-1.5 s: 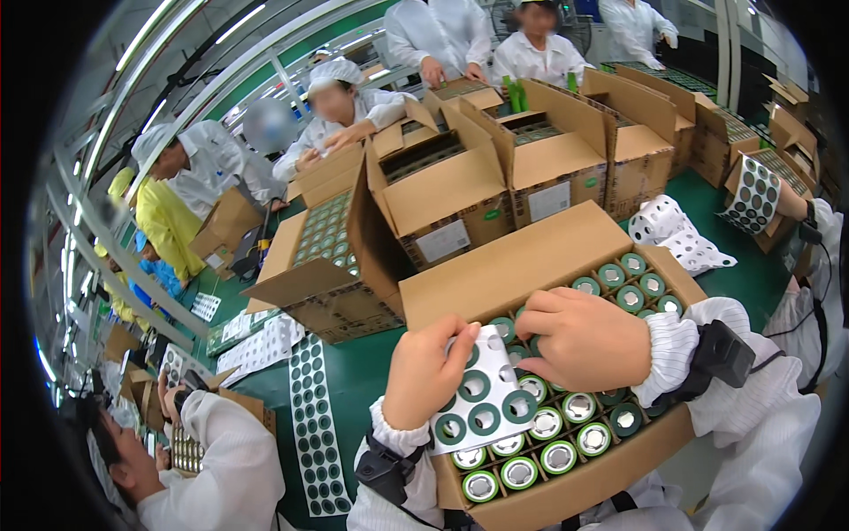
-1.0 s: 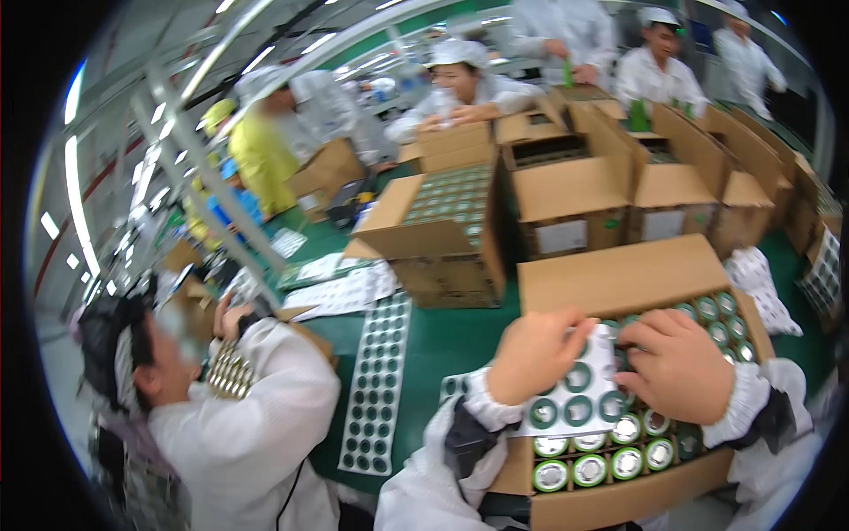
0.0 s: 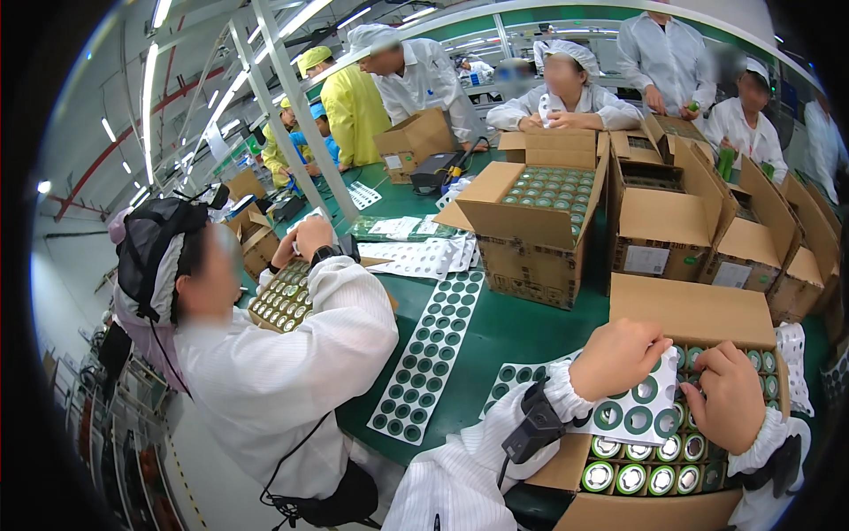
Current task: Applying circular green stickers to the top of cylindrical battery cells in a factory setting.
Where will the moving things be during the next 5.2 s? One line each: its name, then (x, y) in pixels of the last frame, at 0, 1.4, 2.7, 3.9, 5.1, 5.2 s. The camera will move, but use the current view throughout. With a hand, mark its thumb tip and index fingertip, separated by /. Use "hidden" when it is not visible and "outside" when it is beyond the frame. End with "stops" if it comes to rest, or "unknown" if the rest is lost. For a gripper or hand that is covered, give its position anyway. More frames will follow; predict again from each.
white backing sheet of green ring stickers: (639, 398) (658, 386) (619, 358) (624, 352) (614, 382) (614, 383)
green ring sticker: (666, 422) (685, 400) (647, 369) (700, 265) hidden hidden
left hand: (664, 342)/(653, 345) (669, 328)/(663, 328) (609, 296)/(597, 303) (610, 286)/(602, 294) (640, 334)/(628, 338) (639, 336)/(631, 334)
right hand: (689, 394)/(701, 387) (676, 344)/(681, 332) (647, 383)/(650, 355) (687, 328)/(709, 288) (638, 341)/(643, 294) (639, 341)/(642, 293)

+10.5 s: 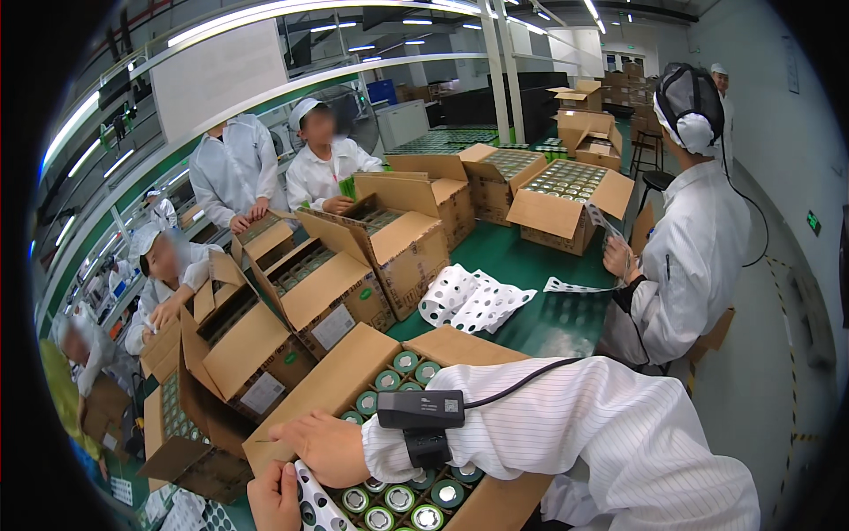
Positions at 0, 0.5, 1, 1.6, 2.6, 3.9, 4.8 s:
white backing sheet of green ring stickers: (317, 504) (311, 494) hidden hidden (306, 483) (317, 501) (337, 508)
left hand: (290, 469)/(291, 465) (290, 469)/(290, 463) (285, 466)/(288, 472) (283, 468)/(285, 477) (287, 468)/(288, 465) (290, 470)/(292, 468) (299, 468)/(303, 478)
right hand: (310, 462)/(276, 435) (308, 463)/(276, 435) (297, 475)/(272, 437) (289, 472)/(260, 448) (310, 464)/(272, 436) (309, 463)/(272, 434) outside

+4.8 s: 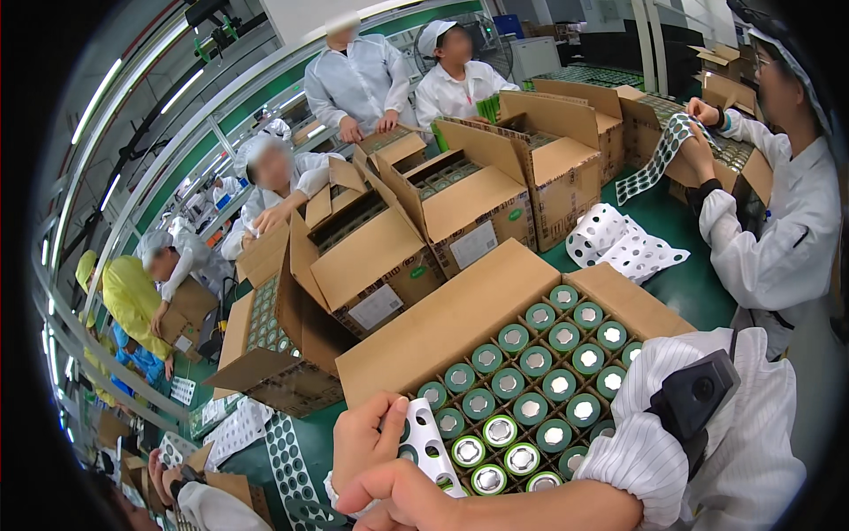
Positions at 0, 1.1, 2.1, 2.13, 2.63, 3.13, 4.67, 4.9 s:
white backing sheet of green ring stickers: (427, 451) (420, 455) (428, 442) (429, 439) (418, 459) (413, 454) (335, 467) (320, 472)
green ring sticker: hidden hidden (342, 485) (342, 487) hidden hidden (419, 478) (414, 480)
left hand: (399, 401)/(398, 412) (410, 401)/(409, 404) (407, 402)/(404, 408) (406, 402)/(403, 408) (398, 405)/(395, 413) (394, 400)/(392, 413) (294, 413)/(302, 419) (276, 419)/(286, 422)
right hand: outside outside outside/(359, 493) outside/(357, 490) outside/(350, 515) outside/(338, 511) (416, 469)/(429, 458) (414, 471)/(429, 460)

